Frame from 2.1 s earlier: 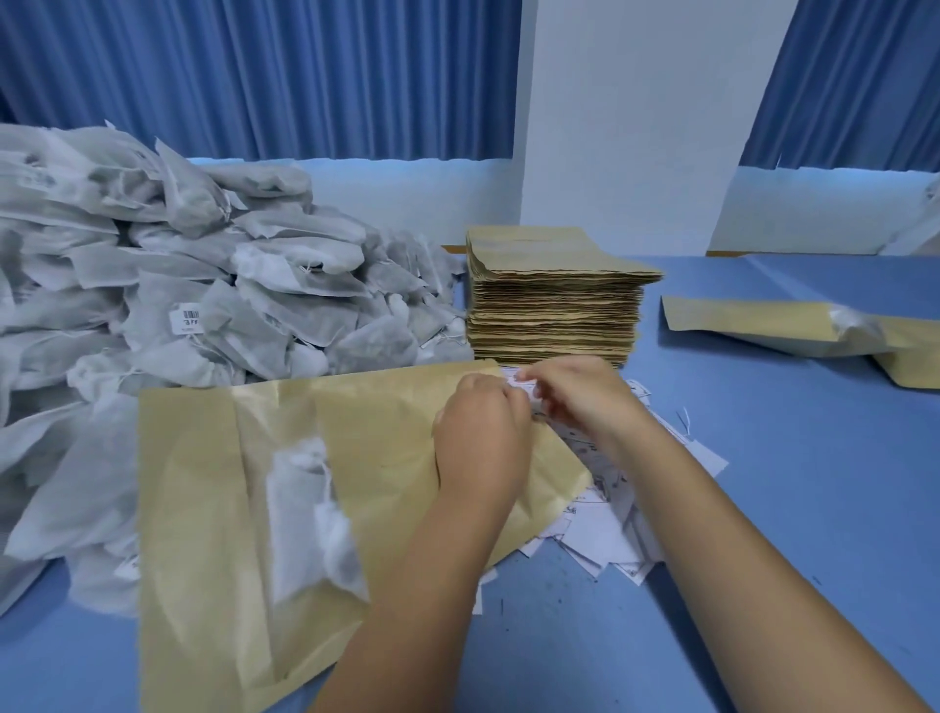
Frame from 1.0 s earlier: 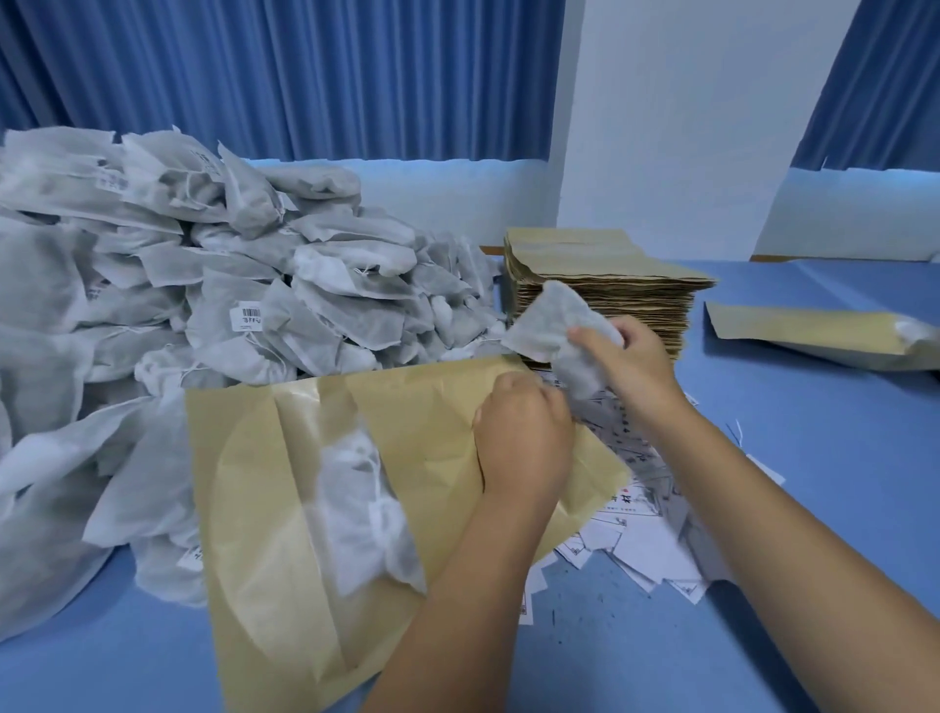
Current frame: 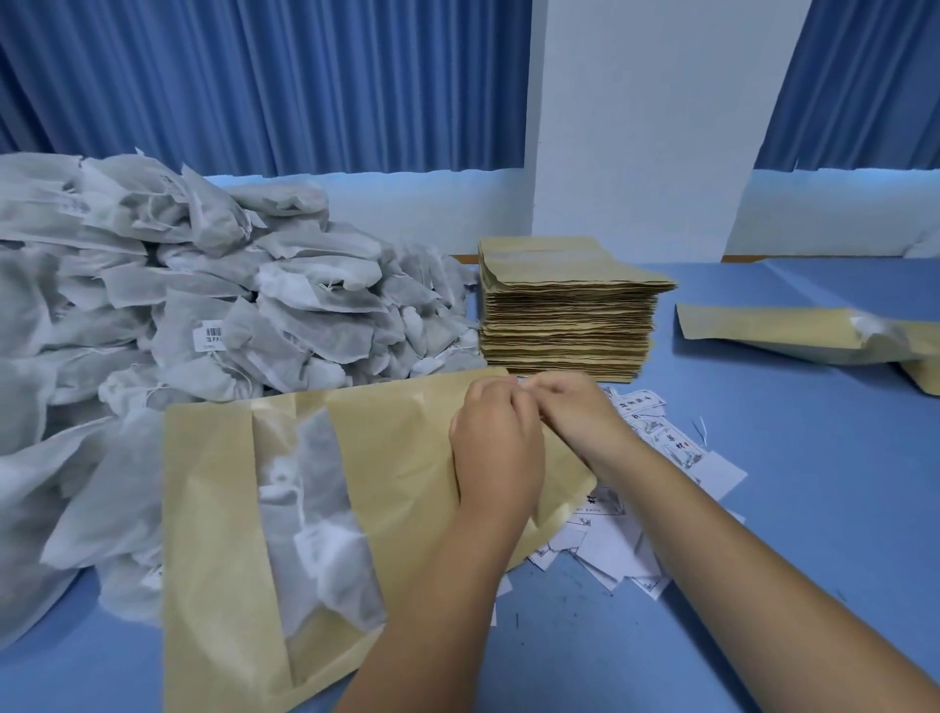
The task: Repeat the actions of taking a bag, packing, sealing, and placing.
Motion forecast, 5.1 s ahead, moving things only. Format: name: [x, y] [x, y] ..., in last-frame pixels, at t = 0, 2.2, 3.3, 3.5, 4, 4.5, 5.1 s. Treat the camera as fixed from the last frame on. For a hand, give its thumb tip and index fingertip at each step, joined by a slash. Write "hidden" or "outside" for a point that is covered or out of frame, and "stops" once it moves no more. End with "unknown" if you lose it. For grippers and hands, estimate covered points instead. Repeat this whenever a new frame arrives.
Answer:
kraft paper pouch with window: [360, 522] [389, 510] [376, 503] [374, 503] [380, 503] [357, 502] [365, 503]
white paper label: hidden hidden [590, 406] [605, 411] [598, 415] [616, 435] [590, 422]
left hand: [508, 389]/[525, 399] [557, 403]/[580, 425] [548, 399]/[563, 425] [548, 398]/[562, 422] [558, 398]/[577, 438] [530, 381]/[547, 420] [536, 388]/[556, 428]
right hand: [524, 393]/[506, 407] [554, 423]/[534, 428] [615, 401]/[606, 411] [625, 400]/[604, 378] [588, 410]/[577, 381] [631, 419]/[627, 436] [581, 430]/[571, 385]

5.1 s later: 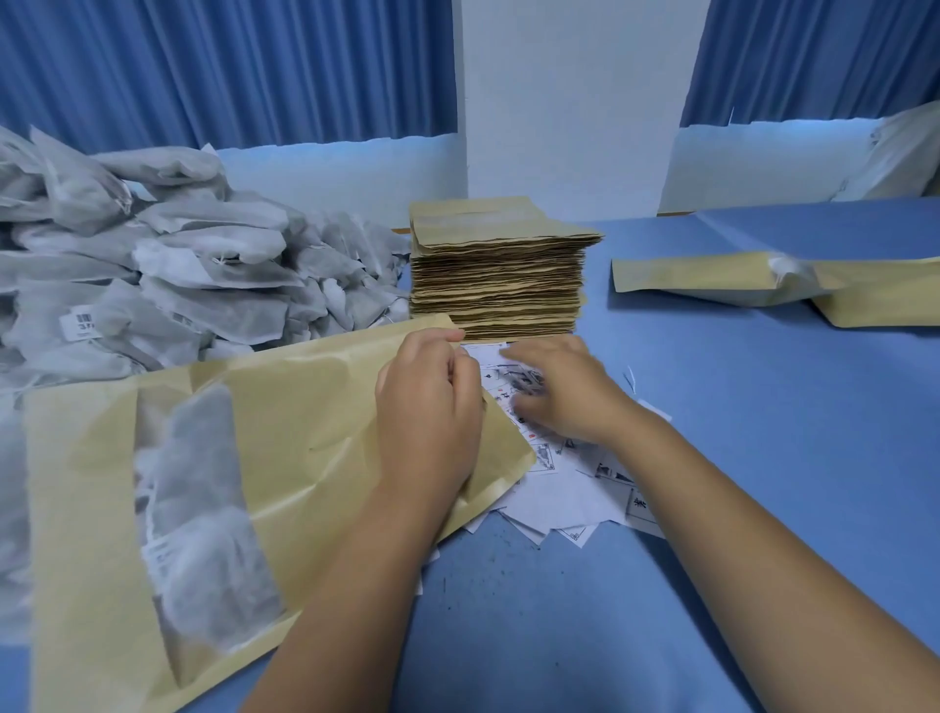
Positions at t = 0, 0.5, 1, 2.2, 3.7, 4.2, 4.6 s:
kraft paper pouch with window: [264, 488] [270, 484] [301, 487] [401, 280] [451, 270] [446, 278] [446, 283]
white paper label: [520, 382] [497, 373] hidden hidden hidden hidden hidden
left hand: [450, 350]/[468, 389] [459, 351]/[477, 384] [485, 366]/[502, 391] [563, 364]/[540, 301] [493, 355]/[499, 362] [455, 324]/[464, 366] [453, 344]/[450, 375]
right hand: [511, 391]/[500, 347] [485, 383]/[494, 390] [472, 389]/[475, 397] [556, 302]/[528, 313] [507, 305]/[503, 351] [477, 342]/[487, 386] [475, 358]/[488, 393]

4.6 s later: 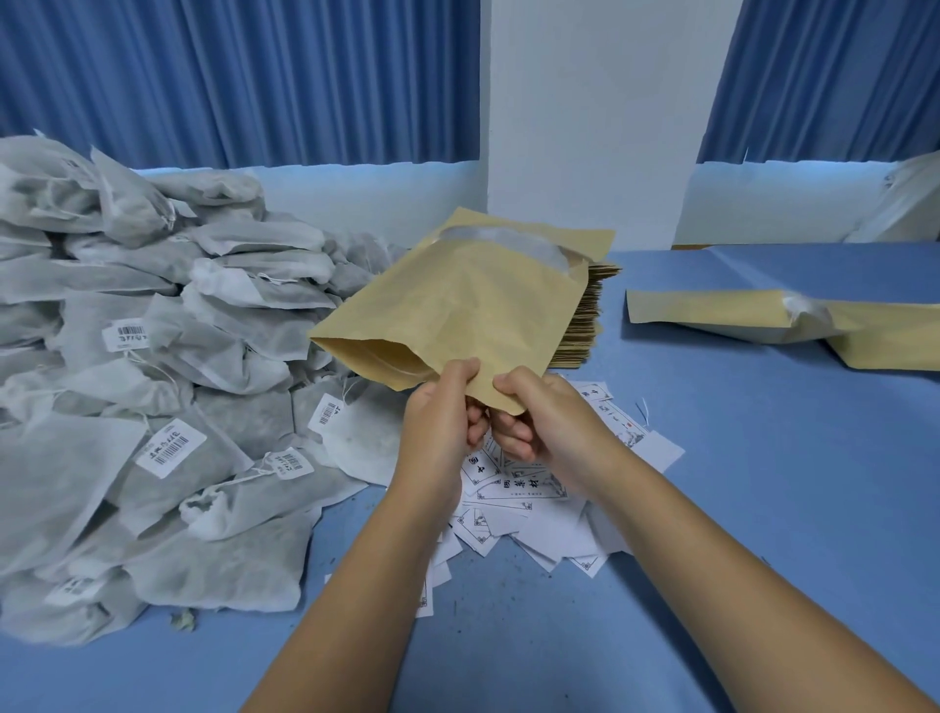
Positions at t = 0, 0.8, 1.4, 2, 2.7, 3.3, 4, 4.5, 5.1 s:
kraft paper pouch with window: [470, 309] [459, 306] [501, 309] [524, 311] [538, 310] [504, 312] [482, 308] [472, 308] [491, 300]
left hand: [473, 368]/[470, 398] [445, 353]/[458, 367] [481, 358]/[483, 387] [464, 356]/[467, 364] [462, 353]/[466, 381] [479, 364]/[483, 416] [478, 365]/[484, 420] [467, 364]/[461, 395] [409, 354]/[424, 378]
right hand: [494, 382]/[507, 417] [504, 346]/[481, 369] [496, 362]/[505, 413] [514, 357]/[528, 397] [511, 370]/[541, 406] [489, 369]/[505, 419] [487, 369]/[500, 414] [499, 365]/[512, 415] [553, 353]/[525, 380]

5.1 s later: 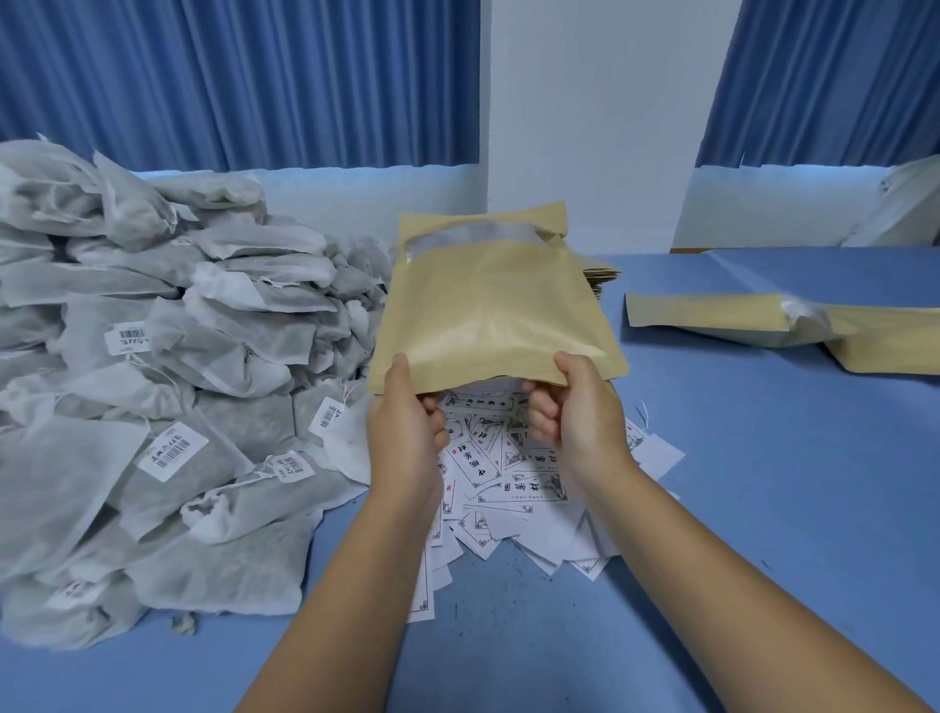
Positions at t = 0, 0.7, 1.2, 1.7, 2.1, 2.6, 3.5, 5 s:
kraft paper pouch with window: [492, 304] [594, 280] hidden hidden hidden hidden outside outside
kraft paper pouch with window: hidden [505, 249] [505, 249] [505, 249] [506, 251] [496, 309] [516, 374] [454, 436]
left hand: [410, 358]/[424, 381] [470, 367]/[483, 389] [490, 397]/[499, 399] [476, 388]/[484, 387] [473, 387]/[483, 387] [446, 334]/[471, 351] [470, 396]/[377, 371] [570, 427]/[585, 418]
right hand: [553, 357]/[526, 383] [563, 359]/[551, 373] [560, 357]/[553, 343] [506, 305]/[507, 264] [517, 314]/[510, 263] [521, 373]/[496, 351] [651, 369]/[612, 378] [561, 375]/[512, 417]

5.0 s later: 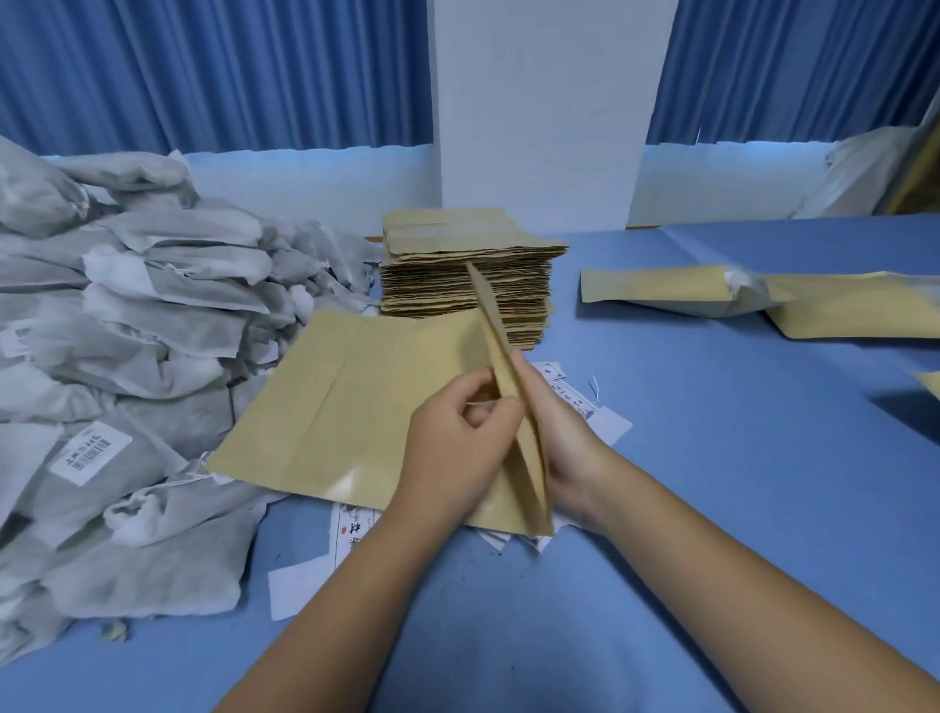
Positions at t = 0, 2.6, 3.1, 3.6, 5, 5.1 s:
kraft paper pouch with window: [397, 419] hidden hidden [350, 428] [270, 426] [269, 426]
white herbal sachet with tag: hidden [144, 281] [179, 284] [372, 272] [461, 359] [466, 358]
white herbal sachet with tag: hidden [99, 327] [133, 350] [382, 294] [518, 518] [518, 518]
right hand: [506, 351]/[458, 396] [182, 344]/[188, 282] [222, 329]/[248, 329] [425, 331]/[403, 322] [477, 357]/[461, 342] [487, 338]/[470, 338]

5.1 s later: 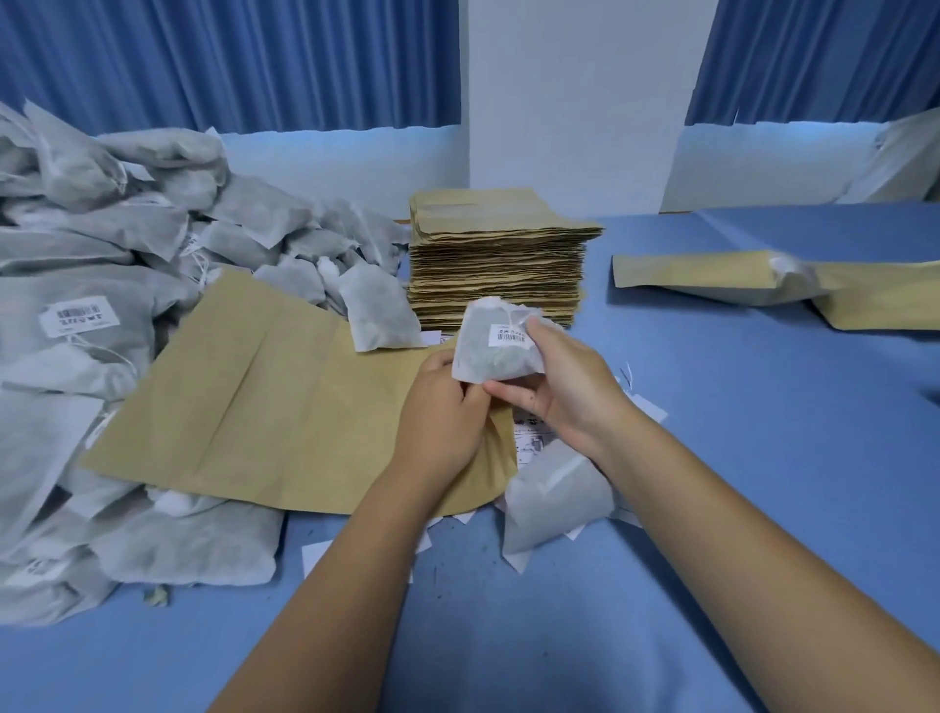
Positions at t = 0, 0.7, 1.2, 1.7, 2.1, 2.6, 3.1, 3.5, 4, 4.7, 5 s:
kraft paper pouch with window: [301, 404] [296, 440] [290, 450] [271, 454] [278, 449] [276, 452] [284, 468] [317, 448] [298, 450] stops
white herbal sachet with tag: [498, 341] [509, 372] hidden hidden hidden hidden hidden hidden hidden hidden hidden
white herbal sachet with tag: [555, 500] [555, 500] [555, 500] [555, 500] [555, 500] [580, 412] [516, 398] hidden hidden hidden hidden
small white herbal sachet: hidden [553, 341] [553, 341] [553, 341] [553, 341] [553, 341] [553, 341] [553, 341] [548, 348] [526, 352] [502, 348]
left hand: [476, 375]/[497, 354] [488, 375]/[497, 400] [470, 367]/[482, 391] [476, 383]/[462, 418] [484, 389]/[468, 423] [479, 380]/[466, 420] [472, 368]/[476, 402] [495, 370]/[508, 388] [486, 367]/[484, 402] [476, 364]/[478, 398] [472, 358]/[477, 382]
right hand: [521, 321]/[503, 321] [494, 397]/[508, 409] [488, 374]/[472, 386] [552, 408]/[573, 421] [600, 471]/[614, 457] [610, 366]/[586, 379] [524, 375]/[502, 388] [489, 406]/[477, 422] [568, 350]/[570, 328] [545, 337]/[535, 338] [510, 350]/[508, 347]

